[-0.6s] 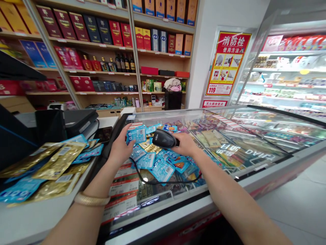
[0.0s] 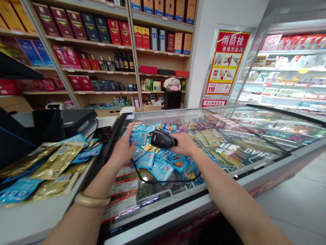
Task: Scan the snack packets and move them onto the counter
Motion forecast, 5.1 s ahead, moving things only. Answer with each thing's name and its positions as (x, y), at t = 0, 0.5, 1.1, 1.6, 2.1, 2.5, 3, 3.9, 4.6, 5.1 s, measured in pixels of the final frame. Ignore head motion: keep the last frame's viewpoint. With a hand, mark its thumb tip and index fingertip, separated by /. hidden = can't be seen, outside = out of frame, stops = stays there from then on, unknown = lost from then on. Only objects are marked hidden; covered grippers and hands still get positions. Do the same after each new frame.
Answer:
black handheld barcode scanner: (163, 140) (163, 139) (167, 137) (167, 136) (168, 135) (171, 131) (171, 132) (163, 139) (163, 139) (166, 137)
blue snack packet: (139, 137) (138, 138) (117, 126) (29, 150) (35, 150) (31, 153) stops
blue snack packet: (138, 153) (138, 153) (138, 153) (138, 153) (138, 153) (135, 153) (136, 149) (136, 138) (136, 138) (131, 136)
left hand: (134, 141)/(133, 122) (134, 141)/(132, 123) (115, 132)/(111, 122) (49, 151)/(27, 150) (51, 147)/(38, 143) (132, 151)/(125, 146) (139, 150)/(130, 147) (137, 139)/(130, 139) (136, 138)/(130, 139) (129, 136)/(123, 135)
right hand: (168, 148)/(167, 143) (167, 148)/(167, 143) (172, 145)/(167, 138) (172, 144)/(167, 137) (173, 143)/(170, 138) (175, 140)/(173, 133) (175, 140)/(173, 134) (167, 147)/(166, 141) (166, 147)/(164, 140) (170, 145)/(167, 139)

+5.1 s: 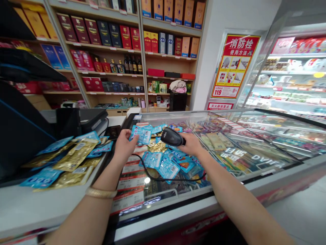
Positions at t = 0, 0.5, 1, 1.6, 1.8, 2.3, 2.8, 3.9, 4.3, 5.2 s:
black handheld barcode scanner: (172, 137) (175, 136) (176, 135) (177, 133) (178, 132) (177, 132) (174, 134) (169, 139) (170, 139) (174, 136)
blue snack packet: (141, 135) (69, 135) (54, 144) (55, 144) (55, 144) (55, 144) (55, 144) (55, 144) (55, 144) hidden
blue snack packet: (152, 159) (152, 159) (152, 159) (152, 159) (151, 161) (151, 150) (145, 133) (143, 137) (143, 138) (53, 142)
left hand: (138, 135)/(132, 134) (66, 138)/(62, 137) (56, 146)/(42, 144) (149, 158)/(144, 149) (151, 164)/(145, 154) (151, 154)/(145, 147) (145, 134)/(142, 133) (143, 137)/(142, 135) (143, 137)/(142, 136) (55, 149)/(45, 144)
right hand: (176, 146)/(173, 139) (180, 143)/(176, 137) (181, 143)/(177, 136) (181, 142)/(178, 134) (181, 140)/(179, 134) (181, 141)/(179, 134) (179, 143)/(176, 137) (174, 148)/(172, 143) (174, 147)/(172, 143) (178, 145)/(174, 138)

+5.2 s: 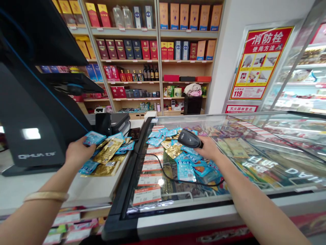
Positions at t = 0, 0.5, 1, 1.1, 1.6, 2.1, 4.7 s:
black handheld barcode scanner: (190, 139) (190, 137) (192, 134) (192, 134) (191, 135) (185, 141) (201, 128)
blue snack packet: (95, 138) (98, 139) (101, 139) (101, 139) (101, 139) (101, 139) hidden
blue snack packet: (186, 171) (186, 171) (186, 169) (186, 169) (171, 144) (162, 138) (117, 146)
left hand: (95, 144)/(89, 140) (116, 136)/(109, 132) (184, 174)/(179, 156) (183, 175)/(178, 158) (172, 146)/(167, 141) (164, 142)/(160, 138) (166, 146)/(161, 141)
right hand: (193, 147)/(189, 140) (194, 146)/(191, 140) (196, 143)/(194, 136) (195, 143)/(193, 135) (194, 144)/(192, 136) (188, 150)/(188, 146) (203, 137)/(203, 133)

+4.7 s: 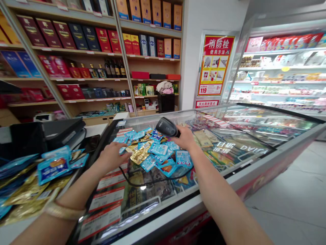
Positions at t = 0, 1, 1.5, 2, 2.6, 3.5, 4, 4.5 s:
black handheld barcode scanner: (168, 128) (158, 136) (156, 139) (156, 138) (161, 137) stops
gold snack packet: (140, 155) (131, 142) (133, 141) (132, 142) (99, 138) (44, 163) (40, 170) (40, 170)
blue snack packet: hidden hidden hidden hidden (116, 151) (116, 151) (124, 147) (122, 155)
left hand: (131, 154)/(127, 148) (135, 148)/(129, 149) (136, 149)/(129, 150) (136, 149)/(130, 150) (99, 146)/(92, 145) (52, 159)/(47, 155) (117, 158)/(123, 145) (122, 164)/(117, 153)
right hand: (170, 137)/(170, 133) (163, 146)/(160, 140) (162, 148)/(159, 144) (162, 148)/(159, 143) (165, 146)/(162, 142) stops

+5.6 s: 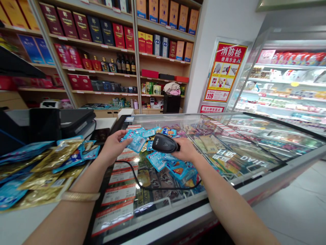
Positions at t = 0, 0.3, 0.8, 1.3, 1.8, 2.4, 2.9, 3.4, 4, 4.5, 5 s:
black handheld barcode scanner: (165, 144) (165, 144) (165, 144) (167, 142) (168, 141) (170, 139) (170, 139) (170, 139) (169, 139) (167, 141) (166, 141)
blue snack packet: (134, 141) (134, 141) (134, 141) (128, 138) (62, 146) (57, 153) stops
gold snack packet: (142, 147) (142, 147) (142, 147) (142, 147) (142, 147) (142, 147) (142, 147) (138, 148) (140, 138) (142, 127) (144, 127)
left hand: (137, 138)/(131, 134) (137, 138)/(131, 134) (136, 139)/(131, 135) (126, 135)/(123, 130) (55, 138)/(54, 143) (109, 139)/(109, 135) (139, 143)/(137, 144) (136, 144)/(132, 143) (133, 139)/(125, 138) (136, 135)/(128, 136) (138, 136)/(129, 137)
right hand: (171, 152)/(169, 149) (171, 152)/(169, 149) (171, 152)/(168, 148) (172, 151)/(168, 147) (173, 150)/(168, 145) (174, 148)/(171, 142) (173, 147)/(171, 142) (174, 148)/(171, 143) (174, 148)/(170, 143) (172, 150)/(169, 146) (172, 149)/(169, 146)

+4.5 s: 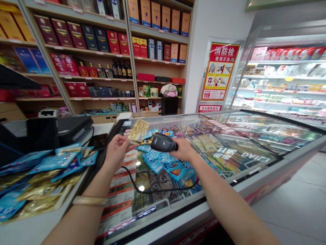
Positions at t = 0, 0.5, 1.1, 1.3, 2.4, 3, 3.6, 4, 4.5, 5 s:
black handheld barcode scanner: (164, 143) (163, 143) (166, 142) (166, 142) (170, 137) (168, 140) (163, 145) (163, 145) (164, 145) (166, 144)
gold snack packet: (139, 131) (141, 131) (121, 133) (61, 149) (48, 163) (48, 163) (48, 163) (48, 163) (48, 163) hidden
blue snack packet: hidden hidden hidden hidden (144, 148) (146, 150) (136, 145) (136, 145) (134, 144) (45, 152)
left hand: (133, 139)/(125, 141) (134, 140)/(126, 141) (109, 139)/(102, 140) (45, 154)/(34, 156) (146, 153)/(139, 153) (145, 156)/(139, 149) (135, 147)/(134, 146) (135, 147)/(134, 146) (132, 146)/(131, 144) (44, 154)/(37, 151)
right hand: (169, 152)/(166, 148) (169, 151)/(166, 148) (171, 151)/(166, 145) (171, 151)/(167, 145) (174, 146)/(172, 142) (172, 148)/(170, 143) (169, 153)/(166, 149) (169, 153)/(166, 150) (170, 152)/(167, 149) (171, 152)/(165, 146)

